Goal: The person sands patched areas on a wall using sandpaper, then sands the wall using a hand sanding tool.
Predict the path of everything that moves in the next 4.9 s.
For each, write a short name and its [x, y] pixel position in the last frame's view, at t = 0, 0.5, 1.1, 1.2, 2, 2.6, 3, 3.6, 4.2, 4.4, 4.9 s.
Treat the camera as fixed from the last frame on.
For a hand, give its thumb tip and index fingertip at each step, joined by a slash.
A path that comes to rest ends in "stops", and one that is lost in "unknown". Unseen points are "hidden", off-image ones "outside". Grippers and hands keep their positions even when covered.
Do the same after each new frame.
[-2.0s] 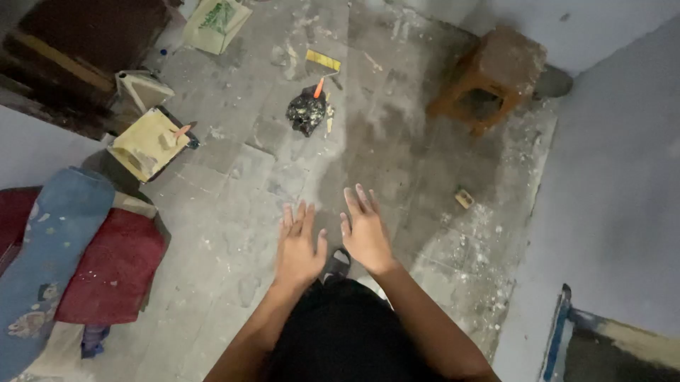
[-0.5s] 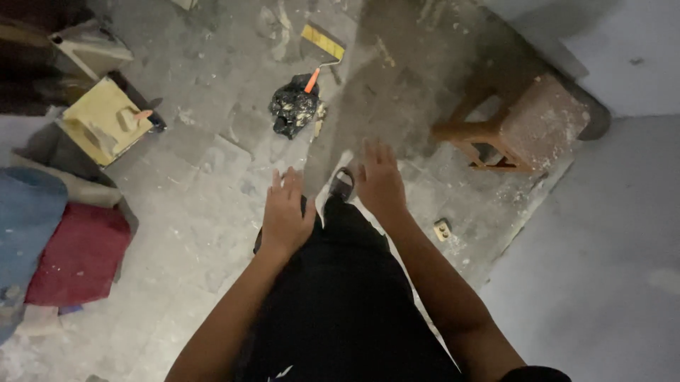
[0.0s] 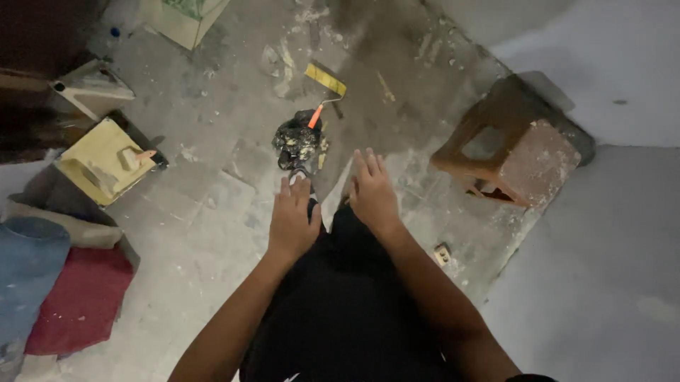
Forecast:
folded sheet of sandpaper: [318, 37] [318, 37] [318, 37] [318, 37] outside [317, 68] [313, 72] [284, 2] outside outside outside
left hand: [318, 207]/[306, 181] [308, 184]/[292, 160] [306, 93]/[297, 72] [309, 60]/[302, 37] [312, 37]/[310, 15] [306, 81]/[295, 66] [311, 89]/[313, 90] [294, 26]/[285, 21] outside outside outside
right hand: [354, 182]/[359, 152] [335, 148]/[338, 119] [323, 50]/[330, 21] [331, 14]/outside outside [319, 92]/[326, 83] [315, 95]/[324, 89] [294, 50]/[298, 40] outside outside outside

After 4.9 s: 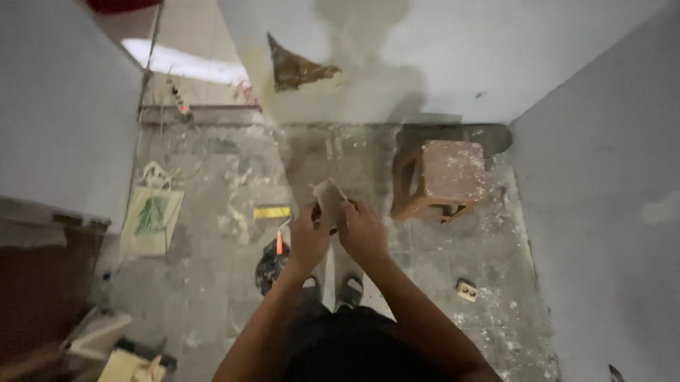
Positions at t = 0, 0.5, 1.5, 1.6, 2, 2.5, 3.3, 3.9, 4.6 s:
folded sheet of sandpaper: [329, 202] [366, 196] [527, 351] [561, 377] outside outside outside outside outside
left hand: [328, 212]/[326, 205] [342, 211]/[341, 206] [407, 263]/[408, 251] [421, 269]/[420, 255] [445, 299]/[459, 276] [443, 311]/[467, 293] outside/[503, 380] outside outside
right hand: [342, 216]/[342, 204] [350, 218]/[356, 208] [409, 281]/[425, 257] [420, 285]/[439, 264] [465, 320]/[493, 306] [459, 334]/[495, 328] outside outside outside

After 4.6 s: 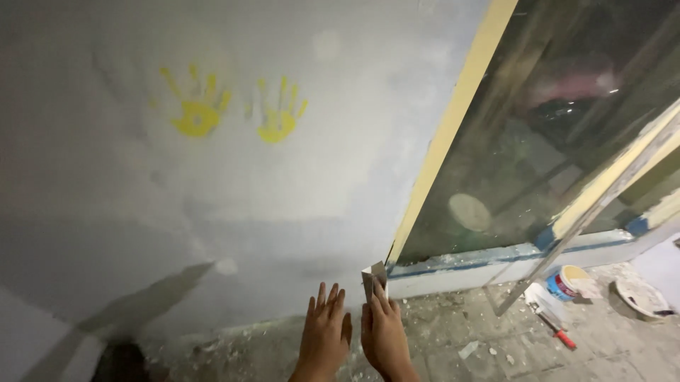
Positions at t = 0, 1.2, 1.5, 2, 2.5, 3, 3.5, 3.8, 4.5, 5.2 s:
folded sheet of sandpaper: [375, 280] [385, 173] [390, 166] [387, 166] [381, 167] [380, 160] [385, 121] [380, 52] outside outside
left hand: [347, 318]/[341, 292] [351, 203]/[347, 185] [357, 200]/[353, 181] [358, 202]/[353, 180] [356, 198]/[351, 177] [356, 187]/[355, 168] [353, 144]/[355, 124] [344, 80]/[347, 55] outside outside
right hand: [367, 310]/[369, 283] [381, 196]/[380, 178] [388, 189]/[387, 171] [389, 190]/[387, 170] [381, 190]/[378, 171] [373, 184]/[375, 160] [372, 144]/[379, 124] [370, 76]/[375, 52] outside outside

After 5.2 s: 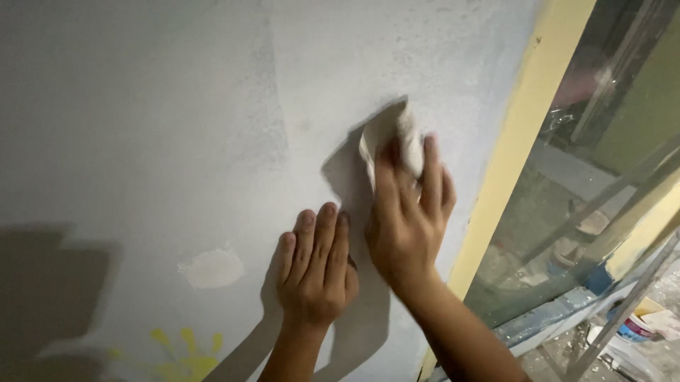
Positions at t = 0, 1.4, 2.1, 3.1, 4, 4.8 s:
folded sheet of sandpaper: [391, 138] [399, 116] [396, 119] [380, 179] [400, 121] [400, 112]
left hand: [334, 247]/[340, 213] [332, 253]/[339, 217] [333, 253]/[339, 216] [330, 256]/[337, 220] [334, 261]/[339, 226] [333, 266]/[336, 232]
right hand: [385, 181]/[385, 152] [401, 180]/[391, 147] [402, 175]/[389, 145] [398, 198]/[383, 168] [411, 181]/[397, 149] [406, 179]/[394, 146]

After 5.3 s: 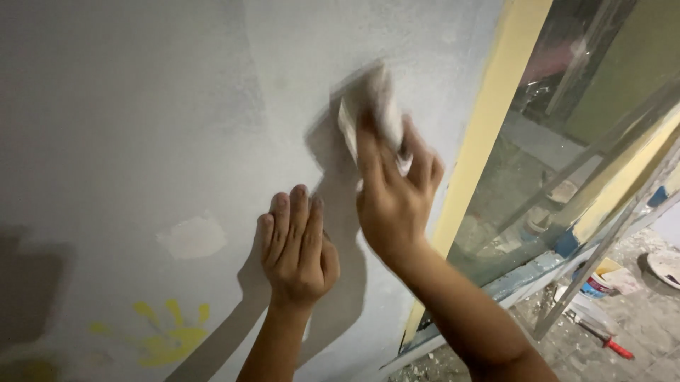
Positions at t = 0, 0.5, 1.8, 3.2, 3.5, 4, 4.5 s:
folded sheet of sandpaper: [371, 106] [363, 171] [477, 208] [422, 324] [419, 337] [440, 367] outside
left hand: [313, 231]/[314, 196] [314, 232]/[314, 200] [451, 280]/[440, 242] [405, 377]/[385, 341] outside/[384, 365] outside outside
right hand: [384, 150]/[369, 119] [376, 198]/[362, 169] [485, 244]/[482, 219] [434, 356]/[421, 328] [435, 371]/[425, 348] outside/[447, 372] outside

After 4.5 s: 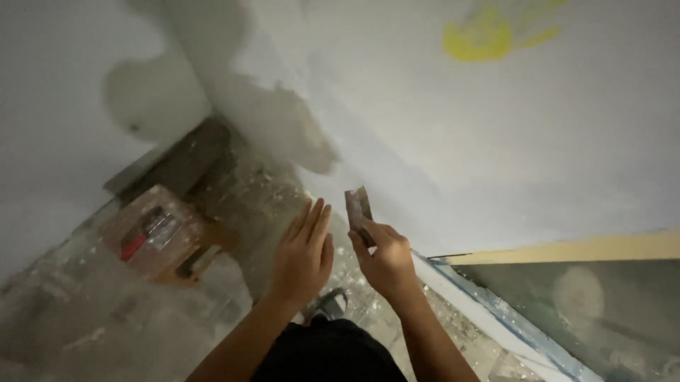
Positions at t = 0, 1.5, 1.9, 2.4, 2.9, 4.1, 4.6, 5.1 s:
folded sheet of sandpaper: [359, 211] outside [72, 376] [70, 350] [85, 304] [85, 322] stops
red-handled hand sanding tool: [150, 232] [150, 232] [150, 232] [150, 232] [150, 232] [82, 306] [114, 308] [106, 330]
left hand: [329, 239]/[325, 205] outside outside [123, 381]/[106, 367] [113, 337]/[89, 328] [120, 344]/[104, 335] [126, 356]/[111, 347] [137, 356]/[119, 344]
right hand: [352, 235]/[360, 220] [150, 380]/[146, 361] [130, 371]/[130, 350] [123, 341]/[121, 318] [117, 306]/[121, 287] [119, 301]/[143, 301] [152, 311]/[172, 288] [155, 329]/[169, 305]

